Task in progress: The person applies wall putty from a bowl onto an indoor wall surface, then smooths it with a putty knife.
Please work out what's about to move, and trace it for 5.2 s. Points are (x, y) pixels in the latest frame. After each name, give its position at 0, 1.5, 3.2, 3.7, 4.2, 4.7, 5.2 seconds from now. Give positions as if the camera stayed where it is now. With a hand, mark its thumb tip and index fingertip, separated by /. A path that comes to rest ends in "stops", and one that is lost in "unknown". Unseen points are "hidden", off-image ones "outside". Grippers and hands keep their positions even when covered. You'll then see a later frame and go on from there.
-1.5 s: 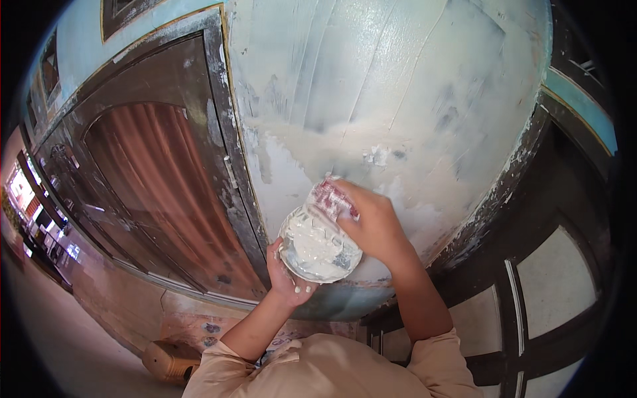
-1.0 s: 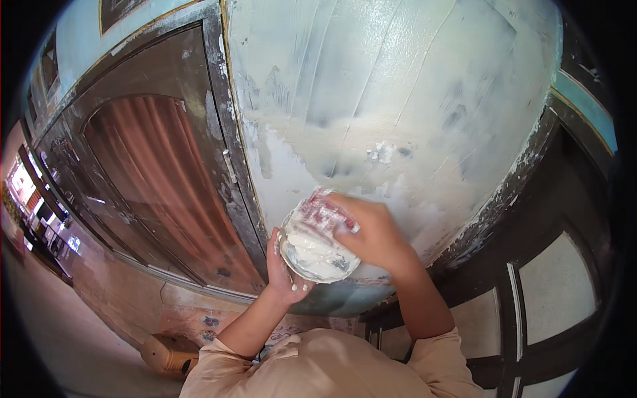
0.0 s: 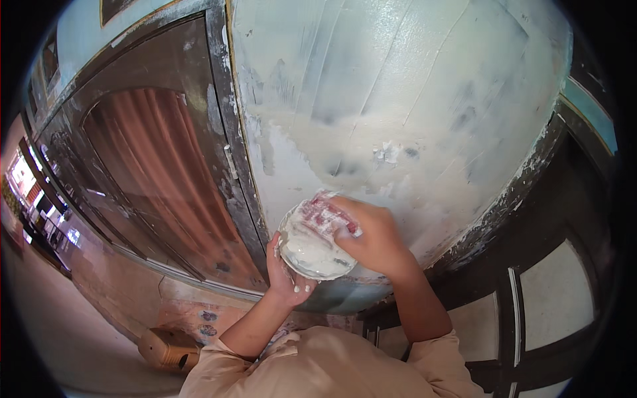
round bowl of putty: (317, 246) (304, 252) (295, 247) (315, 255) (327, 264) (334, 268) (334, 265)
red putty knife: (323, 218) (311, 224) (294, 224) (320, 234) (338, 245) (347, 251) (356, 248)
left hand: (276, 232)/(309, 221) (275, 251)/(300, 237) (265, 241)/(290, 229) (282, 251)/(308, 239) (296, 258)/(320, 247) (301, 261)/(328, 250) (301, 261)/(328, 247)
right hand: (338, 231)/(328, 195) (325, 238)/(319, 205) (308, 238)/(300, 213) (331, 250)/(325, 224) (350, 258)/(342, 231) (357, 264)/(354, 241) (362, 259)/(369, 235)

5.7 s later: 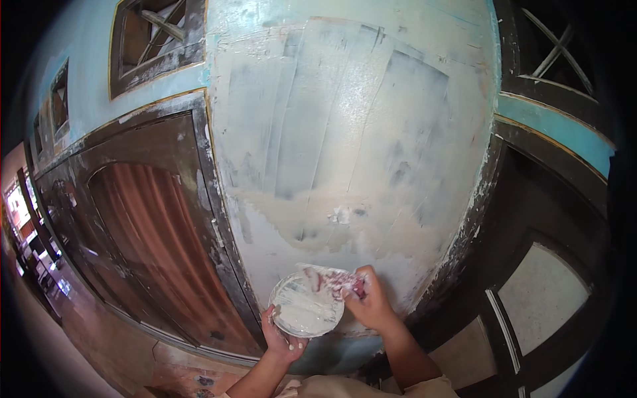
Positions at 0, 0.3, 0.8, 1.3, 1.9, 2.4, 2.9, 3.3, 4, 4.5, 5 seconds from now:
round bowl of putty: (307, 304) (300, 298) (299, 295) (296, 288) (309, 289) (317, 294) (324, 299) (320, 299) (283, 306) (264, 315) (266, 288)
red putty knife: (330, 282) (341, 251) (313, 261) (328, 253) (397, 203) (500, 66) (469, 41) (421, 20) outside (206, 19) (265, 188)
left hand: (270, 306)/(295, 292) (262, 300)/(288, 286) (262, 293)/(291, 279) (257, 287)/(285, 273) (266, 287)/(296, 273) unknown
right hand: (343, 292)/(350, 278) (358, 258)/(358, 238) (320, 265)/(313, 244) (343, 249)/(342, 233) (415, 207)/(418, 187) (507, 65)/(515, 58) (468, 51)/(478, 41) (410, 30)/(419, 25) (307, 17)/(315, 4) (185, 46)/(190, 28) (276, 180)/(271, 155)

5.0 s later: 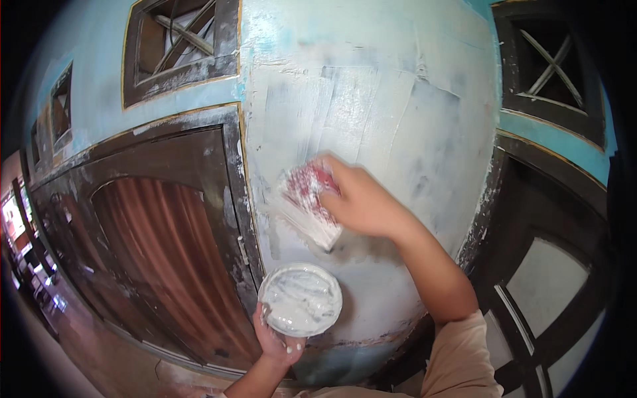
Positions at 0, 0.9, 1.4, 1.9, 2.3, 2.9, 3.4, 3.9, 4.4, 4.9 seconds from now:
round bowl of putty: (300, 299) (346, 273) (315, 268) (284, 260) (275, 258) (276, 264) (301, 284) (325, 294) (339, 302) (345, 304)
red putty knife: (311, 202) (338, 238) (324, 213) (302, 209) (296, 136) (278, 57) (337, 54) (422, 69) (444, 76) (461, 79)
left hand: (257, 303)/(284, 283) (299, 275)/(328, 250) (265, 273)/(298, 249) (230, 261)/(269, 235) (227, 261)/(260, 239) (231, 265)/(264, 246) (253, 281)/(285, 267) (280, 294)/(309, 280) (295, 300)/(323, 287) (303, 299)/(329, 295)
right hand: (323, 194)/(315, 170) (354, 234)/(339, 214) (353, 211)/(337, 190) (334, 224)/(324, 225) (323, 155)/(313, 154) (304, 60)/(288, 59) (359, 65)/(352, 63) (446, 81)/(433, 78) (464, 91)/(452, 85) (479, 97)/(467, 89)

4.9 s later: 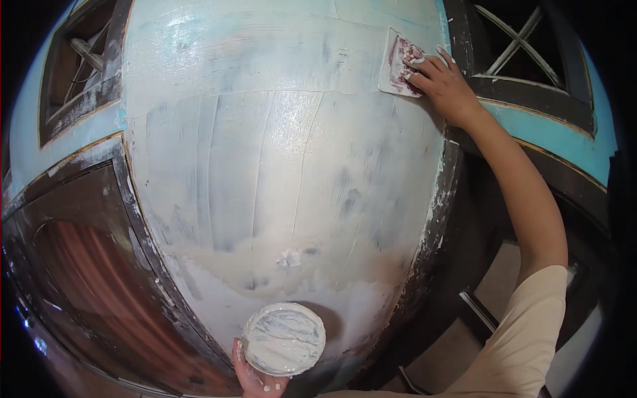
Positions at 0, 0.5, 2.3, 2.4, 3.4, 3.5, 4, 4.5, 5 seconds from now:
round bowl of putty: (284, 339) (284, 345) (287, 347) (289, 345) (239, 356) (234, 357) (212, 363) (211, 370) (193, 345)
red putty knife: (402, 65) (417, 77) (406, 59) (400, 59) (252, 65) (227, 64) (126, 75) (84, 112) (198, 248)
left hand: (236, 340)/(266, 330) (236, 343)/(267, 334) (237, 345)/(268, 342) (241, 343)/(272, 336) (196, 349)/(226, 342) (192, 350)/(223, 343) (171, 359)/(200, 350) (169, 366)/(198, 354) (143, 344)/(175, 322)
right hand: (426, 84)/(411, 76) (437, 101)/(425, 86) (405, 65)/(413, 62) (399, 64)/(409, 62) (192, 55)/(203, 48) (167, 62)/(176, 56) (84, 112)/(102, 80) (83, 101)/(105, 79) (224, 249)/(226, 235)

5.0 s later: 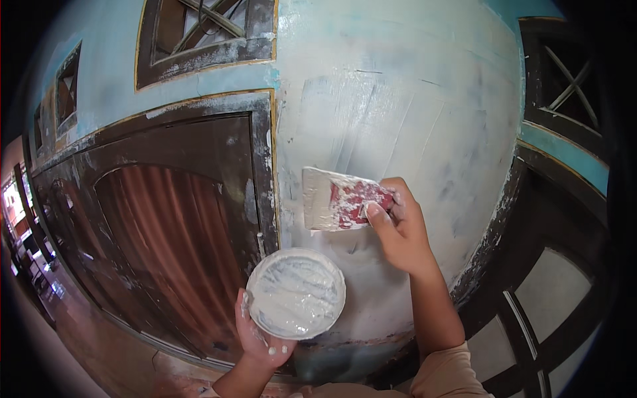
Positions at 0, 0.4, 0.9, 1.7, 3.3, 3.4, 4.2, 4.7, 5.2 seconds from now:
round bowl of putty: (296, 294) (324, 287) (329, 289) (334, 299) (328, 301) (328, 301) (331, 301) (342, 294) (353, 291)
red putty knife: (343, 200) (374, 218) (376, 235) (391, 248) (387, 274) (390, 271) (389, 239) (388, 236) (385, 249)
left hand: (239, 291)/(279, 270) (265, 282)/(306, 263) (273, 289)/(310, 267) (283, 297)/(317, 280) (280, 299)/(310, 284) (280, 299)/(310, 285) (285, 297)/(314, 285) (294, 292)/(323, 279) (307, 290)/(335, 275)
right hand: (371, 202)/(371, 193) (401, 221)/(400, 214) (397, 250)/(400, 240) (407, 261)/(406, 251) (414, 275)/(408, 264) (414, 275)/(408, 264) (415, 252)/(424, 227) (403, 256)/(414, 246) (401, 267)/(412, 256)

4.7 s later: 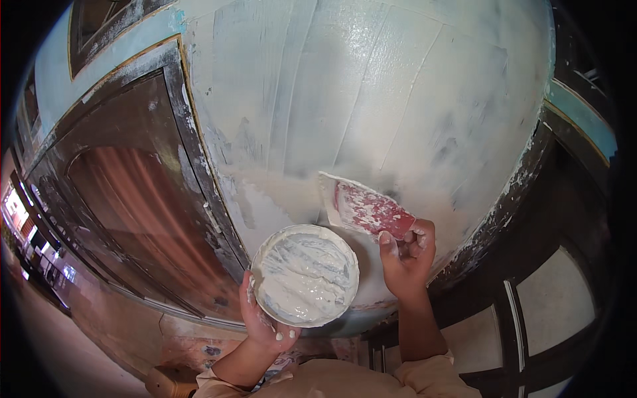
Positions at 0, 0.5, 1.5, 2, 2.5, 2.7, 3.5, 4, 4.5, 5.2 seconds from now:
round bowl of putty: (305, 276) (316, 275) (335, 286) (319, 281) (300, 273) (297, 273) (306, 276) (294, 271) (308, 269) (315, 276)
red putty knife: (363, 208) (362, 223) (403, 235) (378, 249) (389, 214) (374, 216) (329, 245) (350, 274) (327, 271) (317, 278)
left hand: (246, 273)/(284, 256) (257, 273)/(296, 253) (279, 290)/(310, 268) (260, 289)/(296, 262) (238, 295)/(280, 277) (247, 299)/(272, 273) (251, 275)/(287, 259) (241, 271)/(278, 254) (253, 267)/(293, 249) (261, 274)/(301, 257)
right hand: (381, 236)/(399, 225) (381, 247)/(396, 235) (419, 247)/(424, 239) (401, 264)/(401, 253) (398, 241)/(412, 219) (378, 245)/(392, 226) (352, 259)/(357, 242) (387, 265)/(370, 266) (364, 261)/(347, 258) (360, 273)/(347, 265)

